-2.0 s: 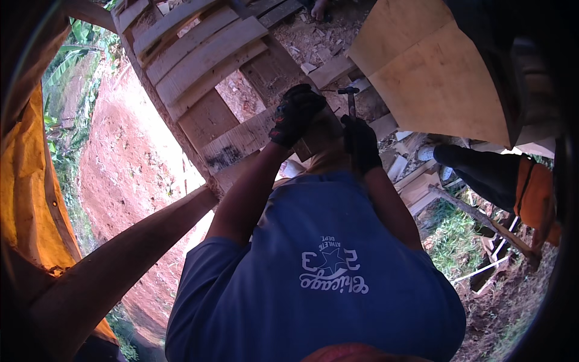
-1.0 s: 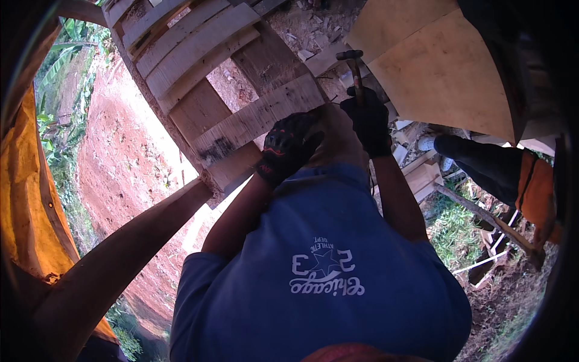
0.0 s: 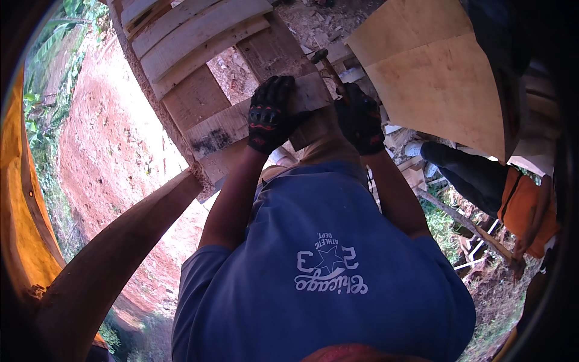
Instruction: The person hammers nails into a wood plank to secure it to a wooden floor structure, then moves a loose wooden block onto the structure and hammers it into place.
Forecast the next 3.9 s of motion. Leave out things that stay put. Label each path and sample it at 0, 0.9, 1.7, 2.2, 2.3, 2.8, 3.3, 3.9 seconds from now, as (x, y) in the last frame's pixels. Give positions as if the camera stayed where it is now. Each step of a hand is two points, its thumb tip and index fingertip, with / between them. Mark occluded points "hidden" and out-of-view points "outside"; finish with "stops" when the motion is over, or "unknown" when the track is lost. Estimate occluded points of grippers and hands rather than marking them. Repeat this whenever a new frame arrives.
hammer with wooden handle: (332, 72) (315, 75) (317, 76) (341, 64) (360, 71) (349, 113) (364, 112) (357, 110)
right hand: (339, 101)/(342, 91) (333, 96)/(332, 82) (337, 95)/(336, 81) (345, 96)/(347, 82) (357, 105)/(360, 90) (357, 137)/(362, 124) stops

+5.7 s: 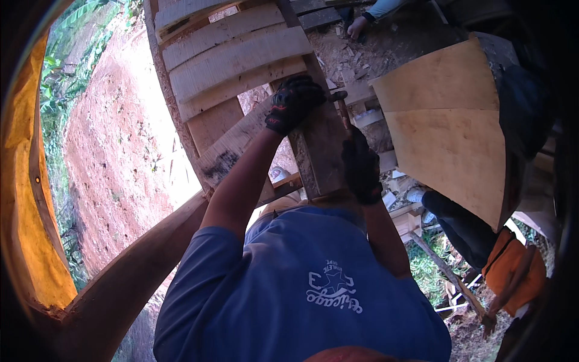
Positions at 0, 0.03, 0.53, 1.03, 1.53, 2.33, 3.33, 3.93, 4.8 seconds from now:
hammer with wooden handle: (344, 114) (343, 112) (352, 108) (349, 106) (334, 114) (376, 135) (349, 107) (338, 116) (356, 117)
left hand: (321, 100)/(322, 98) (320, 100)/(322, 97) (320, 98)/(323, 95) (323, 99)/(321, 96) (318, 95)/(320, 93) (309, 114)/(295, 80) (303, 114)/(281, 85) stops
right hand: (347, 145)/(350, 127) (347, 142)/(350, 124) (348, 136)/(352, 119) (347, 140)/(352, 121) (342, 142)/(348, 123) (363, 167)/(365, 155) (349, 146)/(353, 135) (347, 148)/(352, 142) (353, 151)/(358, 145)

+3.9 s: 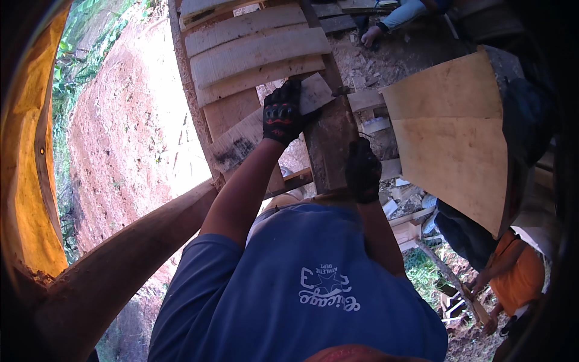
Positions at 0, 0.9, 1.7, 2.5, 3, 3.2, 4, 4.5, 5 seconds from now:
hammer with wooden handle: (349, 115) (366, 116) (351, 111) (357, 110) (349, 118) (376, 114) (416, 122) (359, 108) (359, 109)
left hand: (316, 111)/(297, 81) (316, 111)/(296, 82) (332, 98)/(332, 95) (334, 98)/(334, 93) stops
right hand: (356, 146)/(361, 140) (362, 148)/(368, 143) (353, 144)/(359, 140) (361, 144)/(365, 138) (357, 149)/(362, 144) (364, 147)/(370, 141) (380, 144)/(382, 139) (358, 141)/(359, 134) (360, 139)/(362, 131)

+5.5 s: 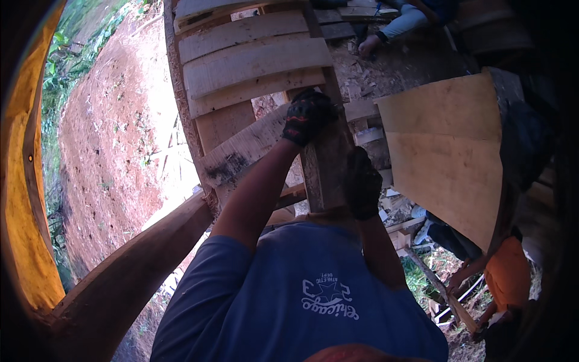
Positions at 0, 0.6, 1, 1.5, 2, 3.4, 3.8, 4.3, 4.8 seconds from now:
hammer with wooden handle: (347, 132) (351, 132) (375, 140) (351, 145) (346, 128) (370, 126) (368, 136) (343, 132) (370, 127)
left hand: (334, 114)/(331, 110) (335, 114)/(332, 108) (327, 117)/(332, 96) (319, 113)/(324, 102) (322, 117)/(327, 113) (330, 113)/(329, 104) stops
right hand: (356, 162)/(361, 152) (355, 162)/(361, 150) (372, 170)/(372, 166) (358, 176)/(358, 168) (347, 166)/(353, 153) (362, 159)/(369, 143) (359, 160)/(364, 147) (348, 160)/(355, 147) (360, 161)/(365, 148)

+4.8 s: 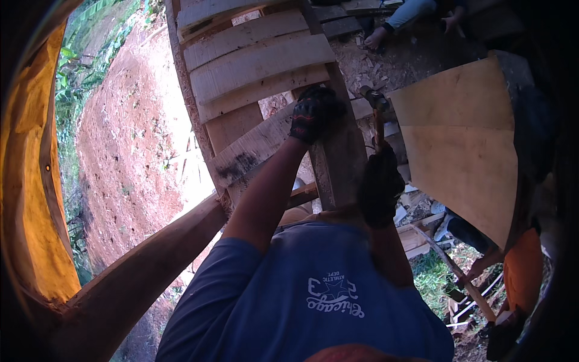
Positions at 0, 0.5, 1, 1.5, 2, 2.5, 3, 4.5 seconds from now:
hammer with wooden handle: (379, 122) (360, 127) (358, 124) (404, 160) (407, 180) (403, 186) (395, 180) (390, 175)
short wooden plank with dark stain: (271, 138) (272, 137) (270, 139) (274, 132) (284, 135) (279, 134) (264, 143) (281, 161)
left hand: (340, 111)/(339, 103) (340, 110)/(339, 99) (343, 116)/(338, 85) (308, 132)/(289, 99) (314, 134)/(289, 110) (298, 99)/(283, 98) (286, 98)/(290, 118) (298, 120)/(291, 148)
right hand: (371, 158)/(375, 144) (363, 156)/(367, 142) (365, 156)/(370, 143) (395, 190)/(398, 179) (396, 208)/(397, 200) (391, 213)/(394, 204) (384, 209)/(386, 199) (382, 201)/(381, 193)

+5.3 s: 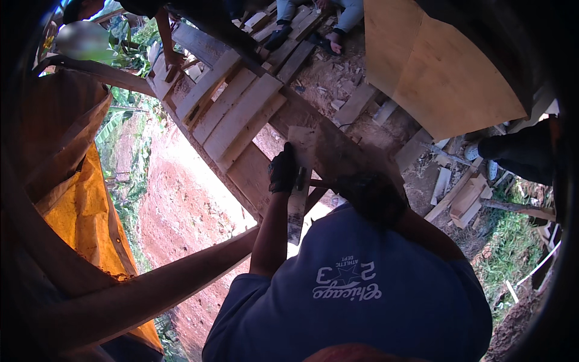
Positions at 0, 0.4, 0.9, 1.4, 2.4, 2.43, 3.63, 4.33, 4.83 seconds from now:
hammer with wooden handle: (318, 183) (348, 177) (348, 175) (355, 172) (415, 181) (418, 184) (480, 67) stops
short wooden plank with dark stain: (298, 181) (309, 168) (305, 168) (309, 167) (324, 147) (326, 146) (372, 142) stops
left hand: (291, 148)/(289, 150) (317, 137)/(309, 144) (311, 162)/(288, 153) (295, 175)/(280, 171) (291, 177)/(280, 174) (291, 176)/(281, 174) outside outside outside
right hand: (347, 194)/(341, 182) (375, 193)/(370, 181) (374, 188)/(372, 178) (372, 181)/(372, 174) (419, 197)/(419, 195) (423, 197)/(423, 197) (495, 82)/(499, 69) (501, 83)/(504, 75) (500, 84)/(500, 71)

